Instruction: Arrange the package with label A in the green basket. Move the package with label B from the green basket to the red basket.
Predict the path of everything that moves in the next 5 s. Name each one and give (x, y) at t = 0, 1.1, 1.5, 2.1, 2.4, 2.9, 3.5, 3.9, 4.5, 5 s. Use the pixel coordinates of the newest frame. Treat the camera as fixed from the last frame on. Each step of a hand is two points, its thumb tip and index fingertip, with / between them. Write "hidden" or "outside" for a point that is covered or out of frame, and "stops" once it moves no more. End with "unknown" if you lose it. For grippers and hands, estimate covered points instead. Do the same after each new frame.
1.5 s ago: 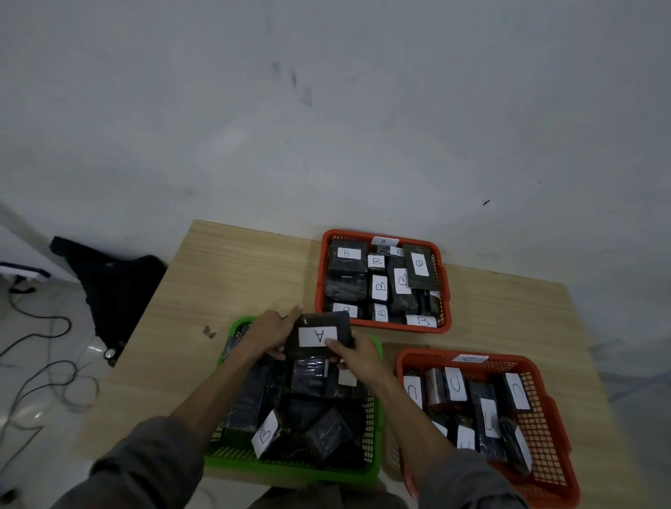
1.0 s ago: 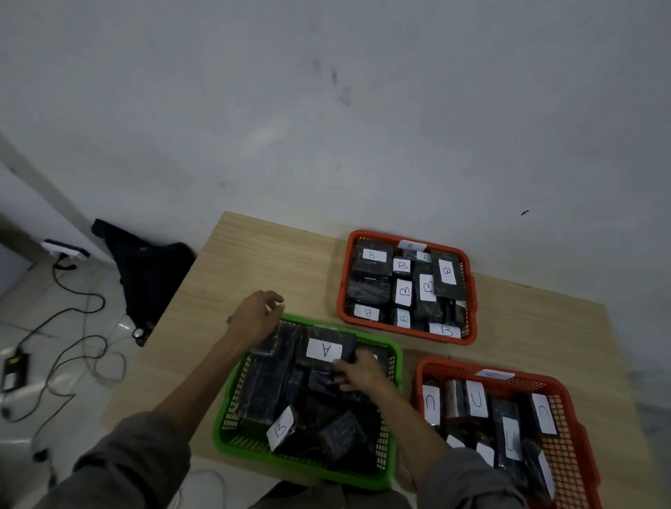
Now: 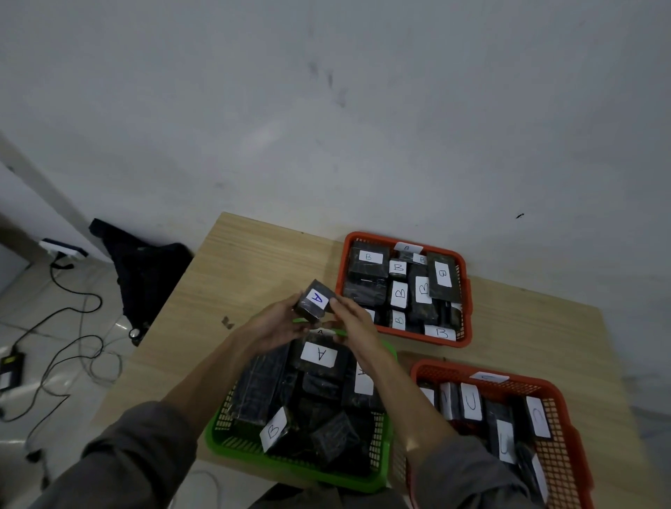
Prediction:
small black cube with blue letter A: (316, 300) (307, 345) stops
long black package labelled A: (258, 386) (249, 381) (239, 353) (245, 330) (259, 354) (257, 376) (252, 365) stops
small black package labelled B: (278, 430) (278, 430) (278, 430) (278, 430) (278, 430) (276, 428) (320, 342) (363, 311) (371, 283) (377, 282)
left hand: (302, 293)/(321, 306) (273, 352)/(280, 331) (245, 341)/(255, 319) (211, 313)/(204, 296) (245, 320)/(250, 299) (253, 339)/(259, 317) (318, 325)/(319, 334) (360, 313)/(350, 309) (358, 287)/(368, 286) (366, 285)/(370, 279)
right hand: (329, 300)/(326, 294) (307, 326)/(318, 317) (295, 320)/(292, 319) (262, 335)/(257, 335) (268, 378)/(272, 386) (281, 450)/(281, 404) (331, 356)/(326, 327) (372, 322)/(377, 303) (382, 284)/(381, 285) (388, 284)/(388, 283)

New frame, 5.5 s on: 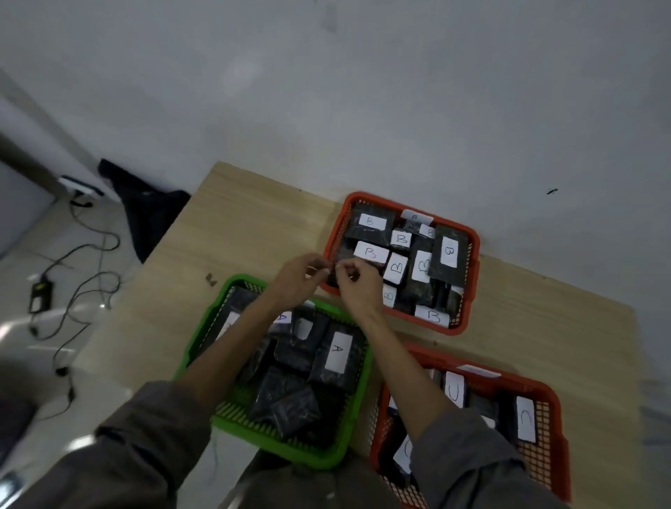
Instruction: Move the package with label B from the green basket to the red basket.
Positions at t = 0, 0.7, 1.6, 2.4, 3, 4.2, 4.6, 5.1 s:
small black cube with blue letter A: (281, 319) (281, 319) (281, 319) (281, 319) hidden hidden hidden (262, 352)
small boxy black package labelled B: (296, 411) (293, 406) (283, 415) (370, 273) (363, 213) stops
large black package labelled B: (277, 397) (277, 397) (277, 397) (277, 397) (277, 397) (277, 397) (277, 397) (293, 399)
left hand: (328, 269)/(329, 269) (294, 436)/(283, 396) (252, 411)/(271, 412) (367, 288)/(356, 268) (371, 223)/(354, 225) (337, 270)/(337, 263) (303, 359)/(299, 353) (264, 387)/(269, 358)
right hand: (339, 265)/(335, 267) (314, 426)/(295, 387) (295, 429)/(295, 412) (389, 281)/(397, 273) (389, 244)/(387, 236) (360, 278)/(356, 272) (313, 360)/(308, 357) (289, 414)/(290, 395)

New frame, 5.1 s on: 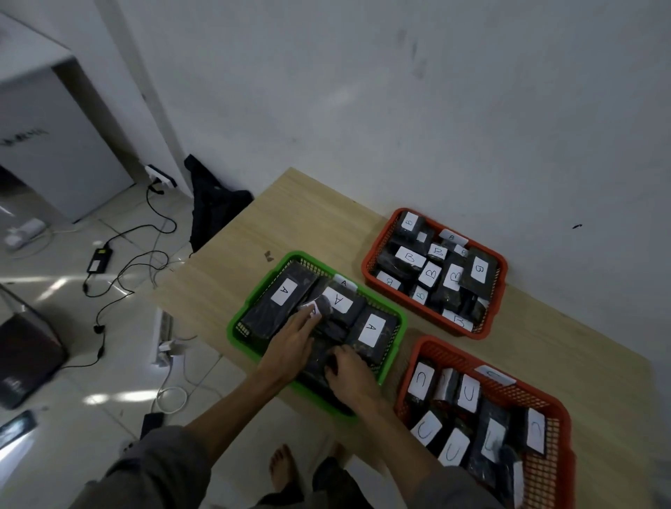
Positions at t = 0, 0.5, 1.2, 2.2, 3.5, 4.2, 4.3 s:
large black package labelled B: (323, 367) (314, 362) (318, 350) (342, 320) (432, 271) (446, 265) (445, 269)
left hand: (309, 338)/(317, 316) (285, 346)/(289, 331) (326, 350)/(308, 325) (320, 311)/(323, 310) (423, 267)/(418, 269) (433, 252)/(435, 251) (434, 247)/(438, 252)
right hand: (325, 367)/(326, 355) (313, 390)/(327, 332) (299, 386)/(335, 318) (346, 314)/(340, 313) (440, 272)/(443, 276) (467, 262)/(472, 273) (481, 260)/(486, 269)

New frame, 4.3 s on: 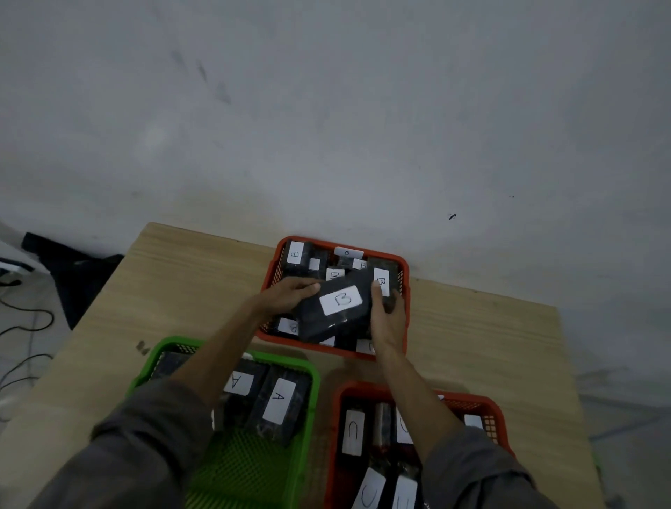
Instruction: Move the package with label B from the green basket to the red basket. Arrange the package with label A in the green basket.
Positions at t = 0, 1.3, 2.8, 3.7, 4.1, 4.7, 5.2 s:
small black cube with blue letter A: hidden hidden (209, 435) (187, 451) (174, 458) (175, 464) (189, 466)
large black package labelled B: (339, 304) (363, 325) (361, 332) stops
medium black package labelled A: (278, 403) (278, 403) (265, 426) outside outside (227, 491) (227, 483)
left hand: (318, 286)/(327, 286) (343, 310)/(331, 308) (218, 414)/(209, 396) (189, 429)/(196, 428) (172, 437)/(179, 435) (174, 439)/(180, 448) (190, 439)/(196, 448)
right hand: (370, 285)/(382, 286) (389, 317)/(403, 321) (229, 454)/(270, 398) outside/(241, 450) outside/(226, 470) (275, 483)/(250, 454) (249, 487)/(255, 444)

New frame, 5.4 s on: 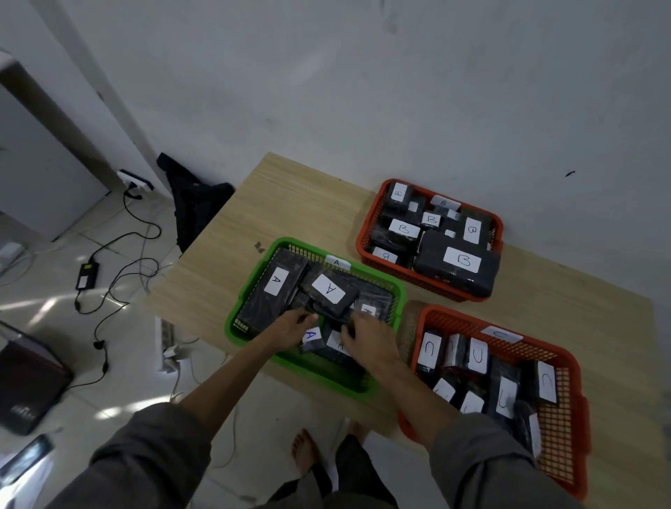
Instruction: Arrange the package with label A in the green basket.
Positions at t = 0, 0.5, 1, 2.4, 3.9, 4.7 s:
medium black package labelled A: (329, 290) (330, 290) (356, 289) (340, 344) stops
small black cube with blue letter A: (311, 337) (334, 347) (334, 347) (315, 318) (371, 321) (380, 321)
left hand: (318, 315)/(316, 323) (314, 324)/(312, 327) (323, 322)/(322, 323) (316, 305)/(299, 323) (370, 310)/(357, 324) (378, 319)/(364, 327)
right hand: (342, 324)/(350, 328) (327, 315)/(351, 280) (357, 313)/(380, 278) (346, 364)/(363, 333) (379, 311)/(382, 284) (382, 300)/(367, 284)

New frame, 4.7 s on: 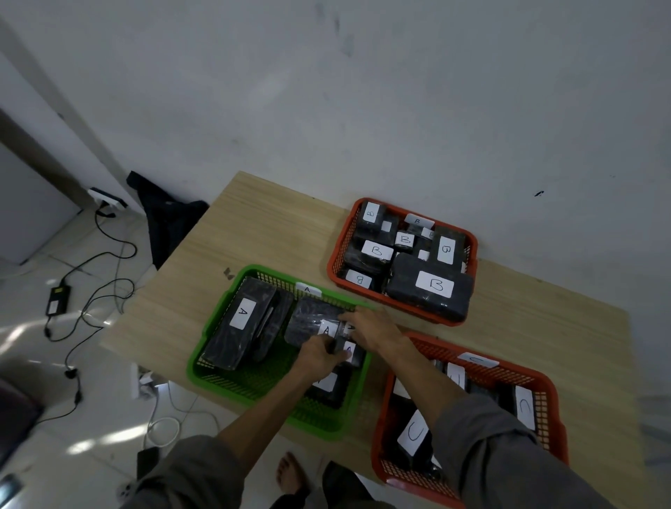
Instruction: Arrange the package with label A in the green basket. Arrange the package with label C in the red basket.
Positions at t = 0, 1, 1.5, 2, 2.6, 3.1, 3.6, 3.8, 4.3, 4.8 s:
long black package labelled A: (238, 323) (240, 309) (245, 307) (244, 317) (241, 312) stops
small black package labelled C: (412, 433) (412, 433) (412, 433) (412, 433) (412, 433) (412, 433) (412, 433) (412, 433) (423, 438) (428, 423)
left hand: (349, 351)/(335, 360) (252, 335)/(246, 299) (252, 328)/(254, 298) (238, 368)/(242, 298) (234, 372)/(233, 296) (264, 355)/(258, 290) (385, 408)/(392, 393) (399, 438)/(420, 418) (424, 467)/(441, 404) (436, 440)/(440, 407)
right hand: (354, 330)/(338, 312) (273, 339)/(275, 334) (262, 351)/(266, 336) (267, 328)/(274, 323) (262, 322)/(271, 312) (309, 333)/(312, 330) (438, 399)/(434, 402) (442, 437)/(462, 418) (425, 470)/(457, 405) (431, 449)/(453, 411)

